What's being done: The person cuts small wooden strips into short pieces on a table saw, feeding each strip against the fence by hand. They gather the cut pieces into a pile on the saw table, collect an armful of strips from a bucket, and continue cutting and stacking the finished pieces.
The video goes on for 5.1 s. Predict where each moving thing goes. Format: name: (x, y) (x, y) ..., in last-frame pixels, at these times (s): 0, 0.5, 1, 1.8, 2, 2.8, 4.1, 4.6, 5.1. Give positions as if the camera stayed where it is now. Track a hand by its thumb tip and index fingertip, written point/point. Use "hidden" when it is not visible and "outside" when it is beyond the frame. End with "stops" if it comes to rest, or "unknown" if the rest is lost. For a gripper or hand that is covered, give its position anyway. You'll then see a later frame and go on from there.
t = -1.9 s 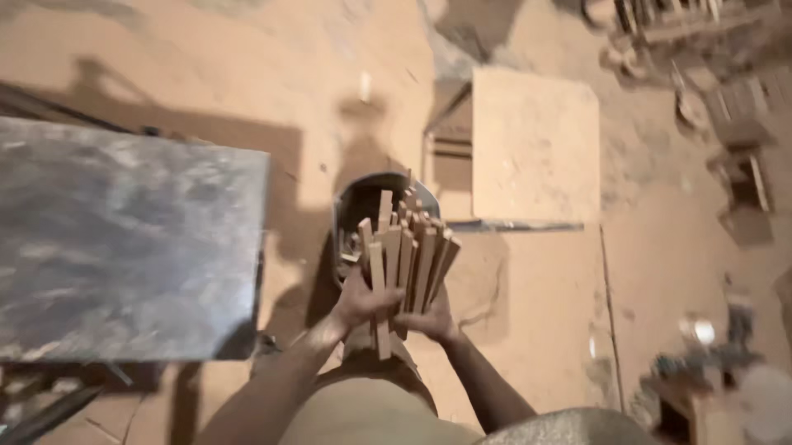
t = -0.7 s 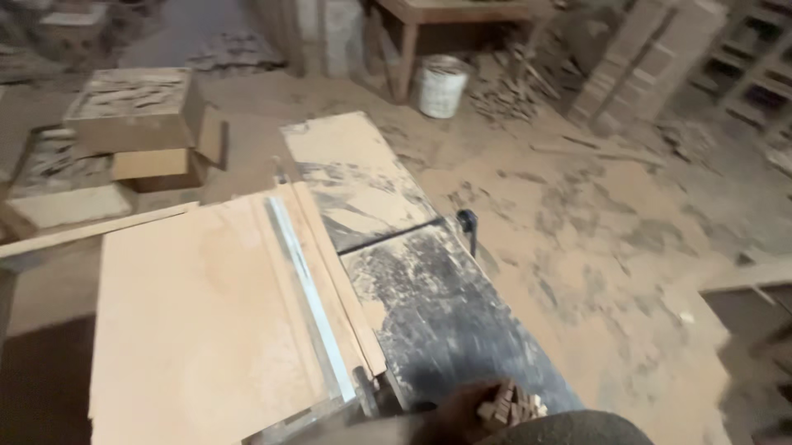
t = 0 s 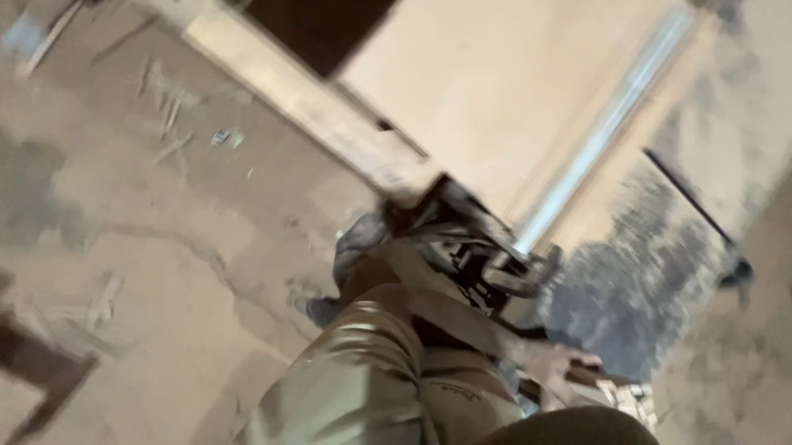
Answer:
bundle of wooden strips: (609, 393) (632, 381) (541, 391) (544, 351) (545, 362) (554, 356) (555, 367) (550, 358) (552, 341)
thin wooden strip: hidden hidden hidden (527, 320) (522, 313) (509, 204) (578, 118) (607, 63) hidden
left hand: (578, 407)/(596, 367) (617, 405)/(624, 365) (546, 364)/(537, 356) (520, 338)/(516, 326) (515, 320)/(512, 310) (509, 208)/(520, 184) (576, 122)/(588, 101) (614, 53)/(628, 32) (560, 272)/(573, 264)
right hand: (542, 380)/(554, 377) (556, 401)/(567, 401) (510, 387)/(538, 383) (516, 361)/(589, 378) (510, 358)/(584, 374) (514, 353)/(586, 364) (517, 368)/(581, 378) (511, 359)/(577, 378) (530, 344)/(598, 361)

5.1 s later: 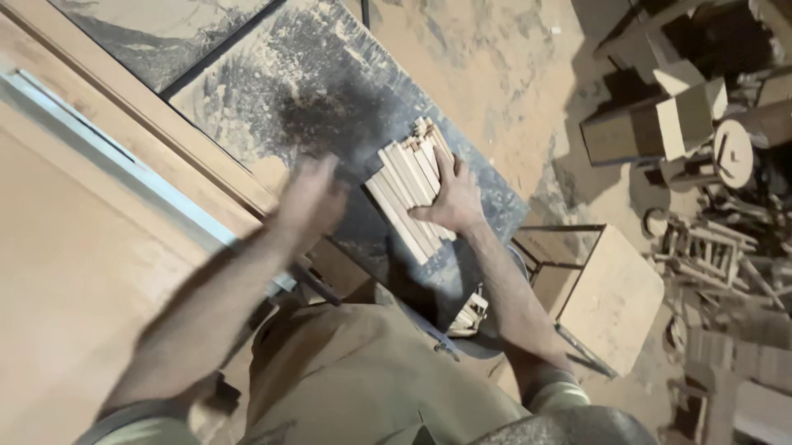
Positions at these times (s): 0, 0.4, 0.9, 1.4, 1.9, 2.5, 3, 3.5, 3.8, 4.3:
bundle of wooden strips: (412, 192) (408, 174) (409, 177) (409, 168) (417, 170) (427, 178) (417, 183) (401, 180) (404, 172) (408, 156)
thin wooden strip: hidden (394, 212) (380, 235) (252, 230) (253, 231) (154, 151) (38, 64) outside stops
thin wooden strip: hidden hidden hidden hidden hidden hidden hidden hidden (387, 206) (359, 217)
left hand: (339, 181)/(333, 161) (391, 218)/(380, 192) (356, 212)/(336, 187) (238, 201)/(227, 190) (270, 230)/(229, 194) (200, 177)/(147, 135) (87, 83)/(36, 54) (351, 192)/(345, 191) (392, 217)/(377, 187) (340, 205)/(324, 184)
right hand: (412, 216)/(438, 147) (402, 214)/(426, 143) (397, 212)/(422, 135) (402, 203)/(423, 126) (410, 207)/(432, 133) (423, 221)/(445, 148) (412, 225)/(438, 151) (401, 215)/(429, 143) (393, 200)/(423, 136) (401, 192)/(423, 120)

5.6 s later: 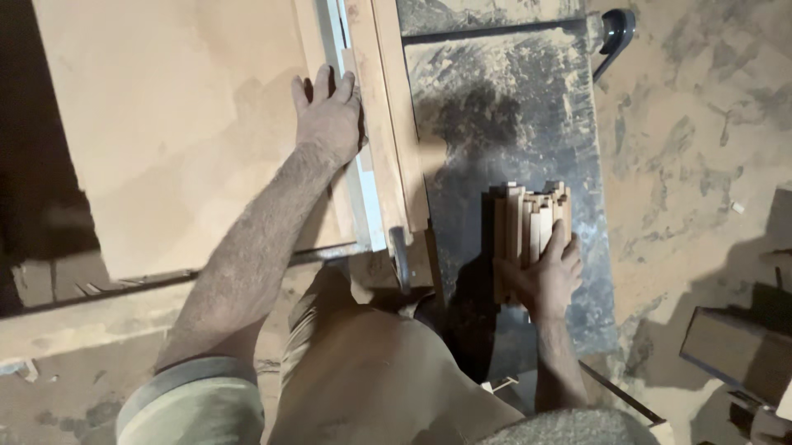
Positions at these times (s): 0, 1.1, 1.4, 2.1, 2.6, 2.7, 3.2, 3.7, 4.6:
bundle of wooden strips: (530, 237) (512, 228) (515, 227) (538, 210) (529, 220) (533, 221) (540, 236) (537, 242) (543, 225)
thin wooden strip: (356, 109) outside outside outside hidden hidden hidden hidden hidden
thin wooden strip: hidden hidden hidden (462, 208) (362, 169) (362, 169) (355, 127) (346, 72) outside
left hand: (360, 130)/(354, 86) (379, 35)/(378, 5) (476, 236)/(481, 197) (458, 217)/(460, 196) (366, 180)/(363, 162) (365, 189)/(361, 165) (367, 171)/(356, 115) (351, 101)/(340, 37) (476, 199)/(485, 168)
right hand: (498, 263)/(565, 223) (487, 259)/(552, 223) (494, 250)/(563, 216) (512, 233)/(576, 194) (506, 236)/(561, 202) (507, 242)/(563, 205) (513, 259)/(570, 222) (512, 275)/(570, 231) (517, 247)/(582, 216)

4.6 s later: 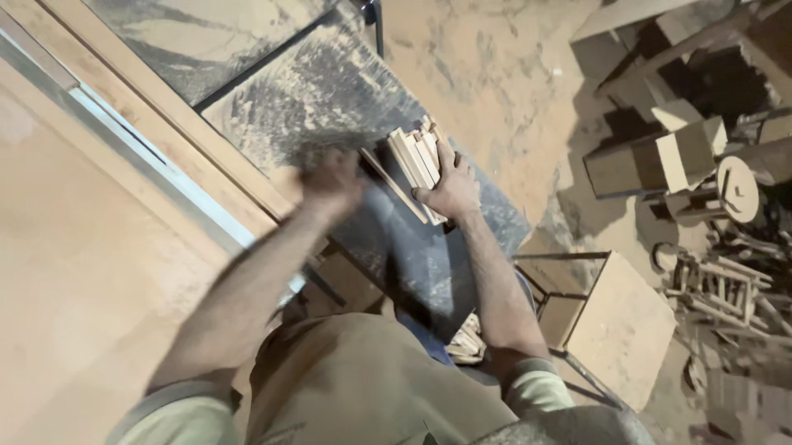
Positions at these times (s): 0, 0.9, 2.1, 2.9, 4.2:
bundle of wooden strips: (421, 167) (425, 189) (440, 197) (425, 200) (428, 177)
thin wooden strip: (394, 185) (244, 223) (188, 162) (36, 41) (64, 71)
left hand: (361, 182)/(351, 154) (242, 220)/(229, 208) (213, 183)/(176, 151) (43, 38)/(1, 0) (353, 208)/(333, 189)
right hand: (415, 195)/(441, 142) (419, 215)/(433, 168) (439, 233)/(453, 177) (424, 230)/(441, 172) (420, 202)/(436, 141)

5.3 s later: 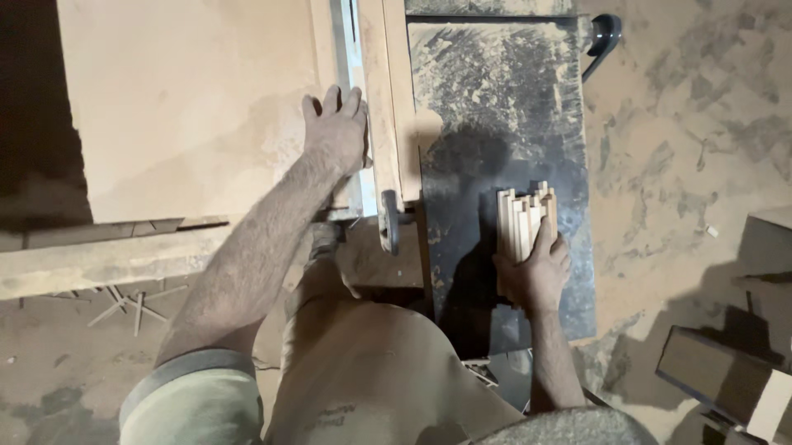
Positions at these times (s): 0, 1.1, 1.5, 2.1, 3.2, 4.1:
bundle of wooden strips: (525, 232) (516, 232) (534, 218) (522, 236) (508, 228) (501, 228)
thin wooden strip: (361, 119) outside hidden hidden hidden hidden
thin wooden strip: hidden hidden (490, 233) (432, 172) (360, 83) outside
left hand: (366, 165)/(360, 103) outside (461, 165)/(465, 153) (433, 185)/(433, 148) (361, 134)/(358, 72) outside
right hand: (496, 260)/(549, 218) (490, 257)/(550, 218) (501, 238)/(567, 207) (493, 255)/(545, 223) (481, 262)/(530, 216) (477, 257)/(531, 215)

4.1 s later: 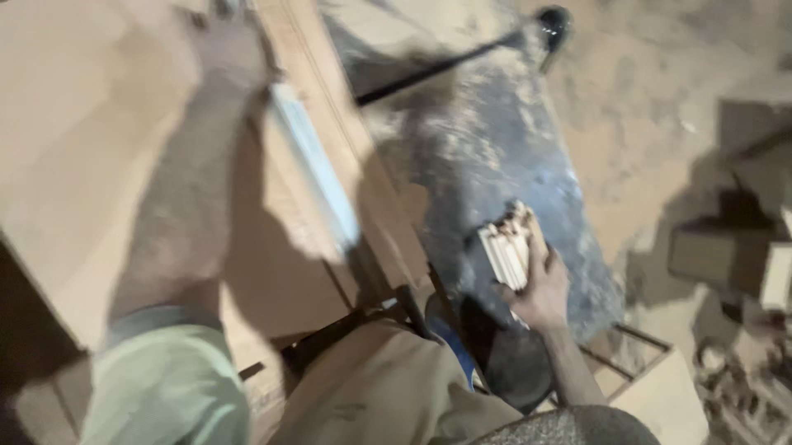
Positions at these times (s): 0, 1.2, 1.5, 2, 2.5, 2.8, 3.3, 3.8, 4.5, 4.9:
bundle of wooden strips: (510, 253) (523, 232) (527, 232) (531, 244) (534, 244) (529, 235) (524, 222) (538, 239) (535, 249) (533, 254)
thin wooden strip: hidden (344, 215) (348, 208) (343, 201) (314, 139) (296, 98) (267, 54) outside hidden hidden
thin wooden strip: hidden hidden hidden hidden hidden hidden (495, 248) (495, 235) (353, 227) (352, 226)
left hand: (277, 66)/(241, 14) (362, 232)/(347, 208) (355, 224)/(349, 206) (358, 232)/(339, 191) (317, 156)/(300, 113) (295, 113)/(277, 71) (305, 41)/(297, 9) (505, 240)/(500, 225) (353, 222)/(348, 209) (359, 237)/(343, 202)
right hand: (496, 286)/(534, 234) (504, 249)/(545, 208) (506, 251)/(547, 208) (512, 265)/(554, 222) (516, 273)/(559, 229) (511, 264)/(555, 222) (503, 250)/(550, 213) (515, 258)/(564, 223) (509, 268)/(553, 228) (511, 276)/(551, 235)

